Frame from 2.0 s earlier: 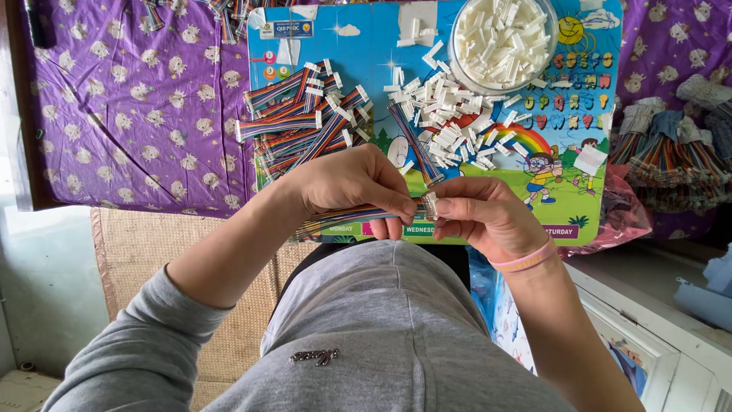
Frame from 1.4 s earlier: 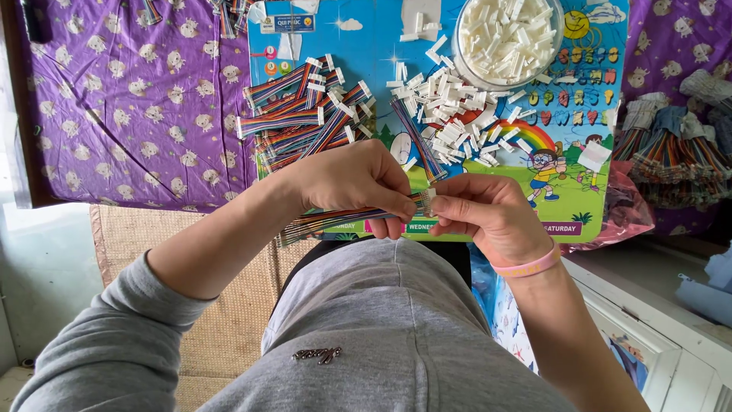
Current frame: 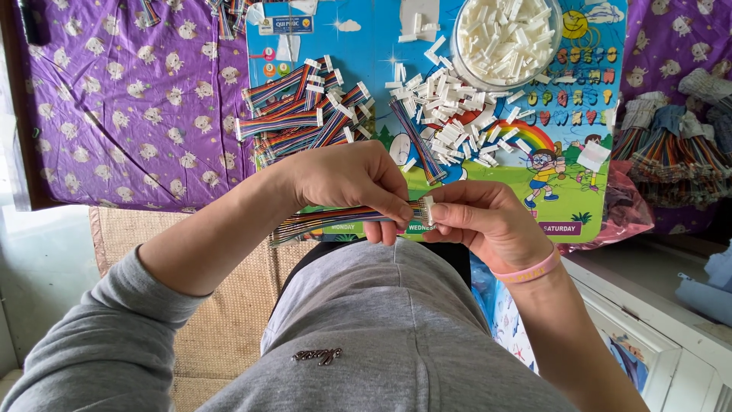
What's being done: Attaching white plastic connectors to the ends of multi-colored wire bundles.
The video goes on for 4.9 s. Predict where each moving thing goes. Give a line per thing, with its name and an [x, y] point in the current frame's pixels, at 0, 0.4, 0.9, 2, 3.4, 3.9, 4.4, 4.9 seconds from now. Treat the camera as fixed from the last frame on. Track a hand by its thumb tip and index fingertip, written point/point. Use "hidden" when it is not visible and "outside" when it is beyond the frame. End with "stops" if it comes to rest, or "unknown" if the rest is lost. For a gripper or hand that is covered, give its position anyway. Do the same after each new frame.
multi-colored ribbon cable: [349, 216] [348, 217] [349, 218] [359, 211] [368, 194] [365, 196] [365, 186] [367, 179]
white plastic connector: [427, 211] [426, 206] [426, 204] [420, 202] [441, 196] [439, 196] [441, 188] [441, 187]
left hand: [414, 219]/[414, 227] [411, 215]/[415, 222] [414, 214]/[418, 220] [405, 208]/[395, 228] [422, 186]/[407, 195] [422, 189]/[415, 194] [421, 216]/[398, 219] [417, 186]/[401, 194]
right hand: [434, 212]/[426, 203] [426, 208]/[423, 198] [422, 208]/[424, 199] [417, 205]/[420, 199] [446, 195]/[437, 193] [445, 195]/[435, 191] [449, 186]/[442, 182] [447, 191]/[440, 182]

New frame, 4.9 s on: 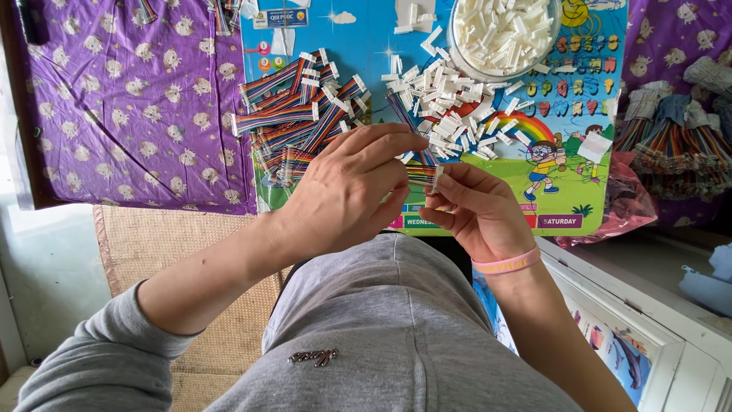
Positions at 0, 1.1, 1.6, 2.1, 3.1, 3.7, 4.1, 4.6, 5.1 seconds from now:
multi-colored ribbon cable: [360, 171] [364, 189] [349, 194] [315, 144] hidden hidden hidden hidden hidden
white plastic connector: [437, 179] [431, 186] [417, 189] [337, 105] hidden hidden hidden hidden hidden
multi-colored ribbon cable: [409, 127] [409, 127] [409, 127] [414, 132] [405, 123] [395, 188] [387, 194] stops
left hand: [409, 176]/[394, 185] [410, 178]/[397, 182] [401, 181]/[389, 191] [352, 135]/[348, 110] [426, 154]/[421, 177] [433, 147]/[428, 164] [426, 170]/[427, 181] [425, 173]/[425, 184] [419, 176]/[417, 185]
right hand: [442, 182]/[435, 173] [432, 188]/[428, 183] [415, 190]/[414, 185] [426, 169]/[438, 171] [402, 187]/[410, 190] [431, 153]/[420, 167] [438, 147]/[431, 145] [431, 144]/[425, 153] [433, 144]/[425, 153]

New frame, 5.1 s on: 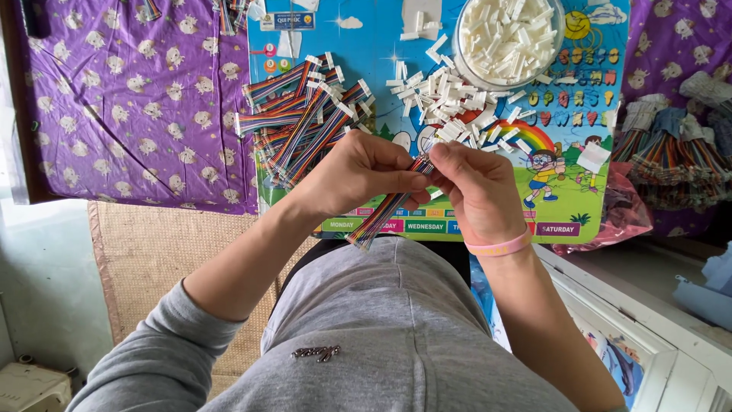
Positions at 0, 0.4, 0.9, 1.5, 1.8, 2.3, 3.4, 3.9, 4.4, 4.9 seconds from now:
multi-colored ribbon cable: [390, 204] [388, 205] [386, 206] [382, 210] [380, 206] [357, 176] [373, 213] [353, 209] stops
white plastic connector: hidden hidden hidden hidden hidden [408, 163] [424, 208] [428, 193] [428, 194] [431, 199]
left hand: [426, 184]/[424, 194] [428, 187]/[427, 195] [424, 188]/[422, 195] [423, 190]/[418, 197] [424, 179]/[426, 191] [385, 147]/[392, 156] [408, 214]/[418, 215] [406, 205]/[410, 212] [410, 206]/[410, 212] [411, 211]/[411, 215]
right hand: [439, 153]/[430, 161] [429, 149]/[419, 162] [430, 155]/[418, 168] [431, 150]/[414, 162] [430, 151]/[417, 165] [412, 168]/[415, 155] [414, 199]/[401, 191] [438, 194]/[426, 189] [439, 195]/[429, 188] [438, 200]/[428, 193]

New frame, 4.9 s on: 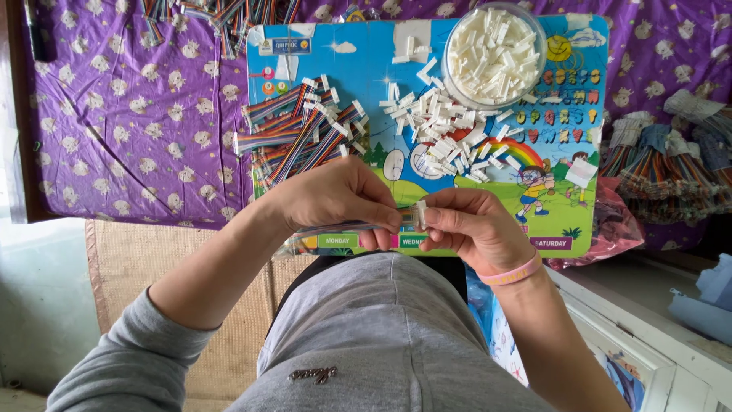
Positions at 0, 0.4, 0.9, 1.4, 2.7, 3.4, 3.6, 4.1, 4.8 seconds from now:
white plastic connector: [421, 214] [421, 216] [422, 219] [420, 219] [415, 229] [413, 227] [413, 221] [413, 218] [413, 212]
left hand: [401, 226]/[402, 229] [402, 225]/[405, 229] [403, 227]/[410, 230] [402, 228]/[409, 227] [398, 240]/[402, 243] [397, 237]/[400, 241] [397, 236]/[401, 241] [395, 227]/[400, 230] [397, 225]/[400, 234]
right hand: [428, 215]/[419, 208] [426, 217]/[417, 213] [425, 221]/[418, 213] [428, 220]/[418, 212] [417, 231]/[414, 219] [416, 228]/[412, 218] [416, 226]/[412, 214] [418, 222]/[413, 214] [409, 218]/[409, 209]

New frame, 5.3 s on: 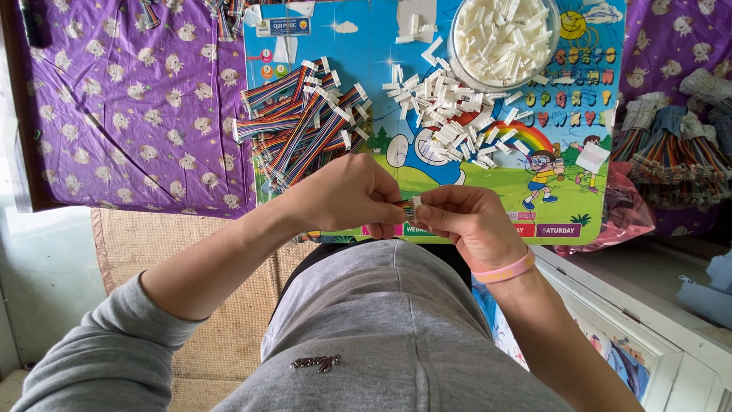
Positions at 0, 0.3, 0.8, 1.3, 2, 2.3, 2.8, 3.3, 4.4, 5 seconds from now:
white plastic connector: [416, 206] [419, 200] [410, 204] [400, 194] hidden hidden hidden hidden hidden hidden
bunch of ribbon cables with white connectors: [301, 121] [301, 121] [301, 121] [301, 121] [295, 113] [281, 101] [208, 49] outside stops
thick bundle of multi-colored wires: [663, 148] [663, 148] [663, 148] [663, 148] [663, 148] [663, 148] [663, 148] [663, 148] [713, 147] [632, 172]
blue cloth wrapper: [669, 118] [669, 118] [669, 118] [669, 118] [669, 118] [669, 118] [669, 118] [669, 118] outside [638, 118]
heap of loose white connectors: [451, 116] [451, 116] [451, 116] [451, 116] [451, 116] [451, 116] [451, 116] [451, 116] [451, 116] [450, 85]
left hand: [405, 217]/[406, 227] [407, 211]/[410, 227] [401, 212]/[402, 230] [391, 202]/[382, 217] [328, 144]/[302, 51] [301, 120]/[265, 51] [223, 41]/[178, 14] outside [589, 122]/[604, 72] [477, 123]/[492, 100]
right hand: [414, 212]/[415, 203] [413, 204]/[417, 195] [403, 208]/[406, 201] [396, 200]/[398, 195] [448, 184]/[442, 174] [426, 190]/[440, 174] [420, 199]/[441, 179] [469, 174]/[471, 164] [701, 136]/outside [652, 120]/[603, 134]

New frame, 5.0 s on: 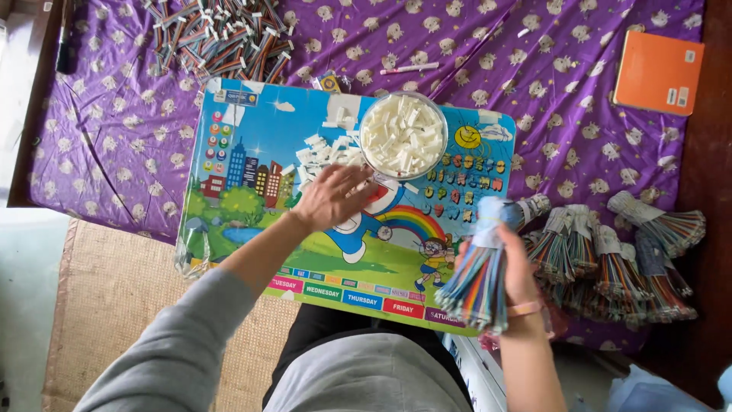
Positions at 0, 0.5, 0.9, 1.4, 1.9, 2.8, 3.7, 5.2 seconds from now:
thick bundle of multi-colored wires: [480, 269] [411, 264] [402, 269] [415, 276] [424, 271] [398, 250] [361, 247] [318, 214]
blue cloth wrapper: [492, 222] [418, 213] [399, 217] [386, 237] [396, 236] [414, 207] [333, 184] hidden
heap of loose white connectors: [329, 166] [303, 172] stops
left hand: [371, 201]/[381, 184] [402, 216]/[405, 204] [382, 219]/[381, 218] [357, 203]/[362, 212] [355, 189]/[361, 196] [401, 228]/[416, 190] [318, 180]/[322, 183] [371, 240]/[374, 229]
right hand: [499, 226]/[470, 231] [399, 227]/[386, 227] [382, 238]/[377, 227] [383, 264]/[377, 244] [377, 255]/[396, 229] [416, 221]/[403, 208] [332, 242]/[356, 229] [512, 273]/[504, 281]

